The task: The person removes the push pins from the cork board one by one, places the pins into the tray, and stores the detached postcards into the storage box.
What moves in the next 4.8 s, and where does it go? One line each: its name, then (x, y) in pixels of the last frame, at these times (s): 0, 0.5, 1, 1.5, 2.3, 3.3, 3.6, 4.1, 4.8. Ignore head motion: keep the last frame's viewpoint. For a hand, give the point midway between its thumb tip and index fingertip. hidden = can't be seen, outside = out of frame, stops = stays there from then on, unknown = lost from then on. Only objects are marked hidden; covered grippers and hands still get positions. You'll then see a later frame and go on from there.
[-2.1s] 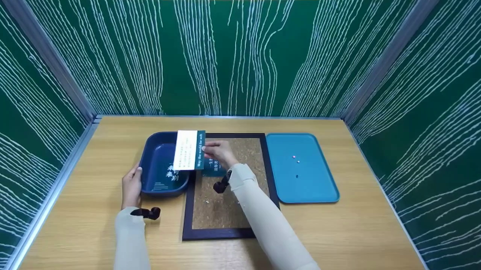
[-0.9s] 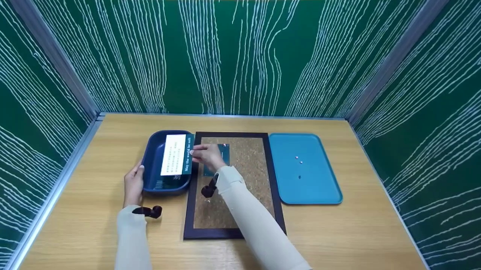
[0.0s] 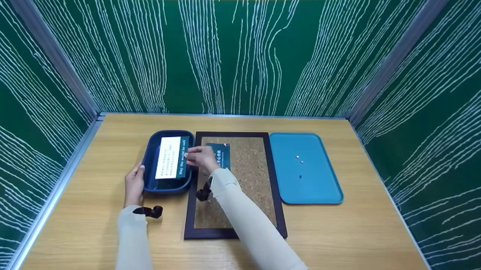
right hand: (195, 152) (194, 151) (193, 153) (194, 155) (197, 154) (213, 150) (221, 146) (234, 144) (240, 144)

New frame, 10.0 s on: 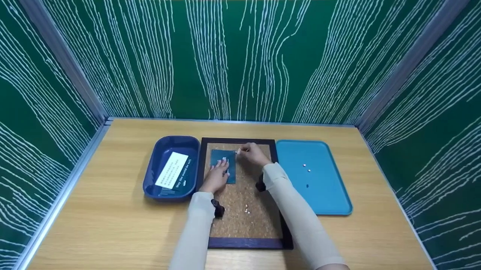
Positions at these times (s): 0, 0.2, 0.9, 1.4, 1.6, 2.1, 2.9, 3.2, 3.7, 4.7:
small metallic push pin: (238, 152) (239, 152) (250, 155) (258, 157) (261, 157) (270, 158) (283, 159) (288, 161) (295, 164) (303, 166)
right hand: (248, 152) (250, 152) (260, 154) (268, 155) (271, 155) (280, 157) (293, 159) (298, 161) (305, 163) (313, 165)

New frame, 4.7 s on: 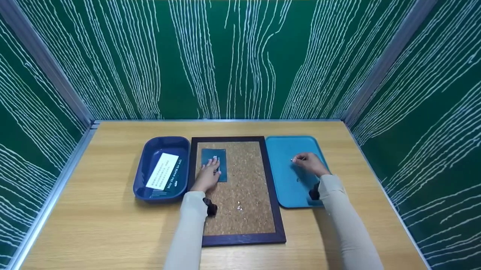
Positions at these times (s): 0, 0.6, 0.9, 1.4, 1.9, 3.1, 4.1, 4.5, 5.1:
right hand: (303, 159) (303, 159) (304, 159) (305, 159) (306, 158) (301, 152) (271, 148) (260, 148) (252, 150)

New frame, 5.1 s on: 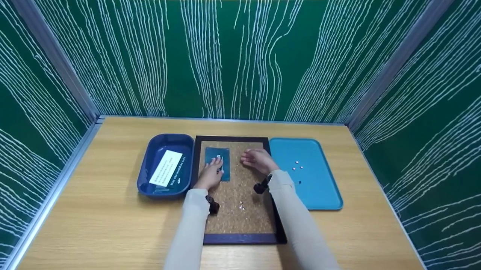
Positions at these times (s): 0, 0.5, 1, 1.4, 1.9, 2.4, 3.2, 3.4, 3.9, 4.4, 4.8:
right hand: (255, 151) (251, 152) (247, 154) (245, 155) (245, 156) (245, 156) (243, 156) (243, 156) (241, 156) (239, 158) (238, 160)

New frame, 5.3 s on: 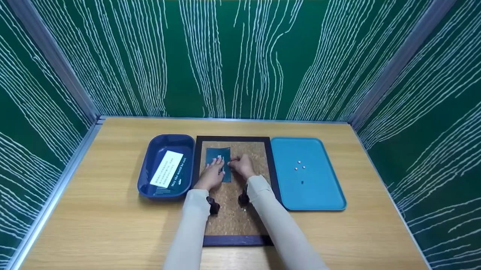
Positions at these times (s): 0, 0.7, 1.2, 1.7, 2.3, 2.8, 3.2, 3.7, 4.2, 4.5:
teal postcard with white lettering: (218, 164) (218, 165) (217, 165) (218, 165) (217, 165) (218, 164) (216, 160) (208, 154) (194, 155) (185, 158)
right hand: (238, 161) (239, 161) (239, 161) (239, 161) (239, 161) (240, 160) (239, 155) (231, 149) (217, 149) (209, 151)

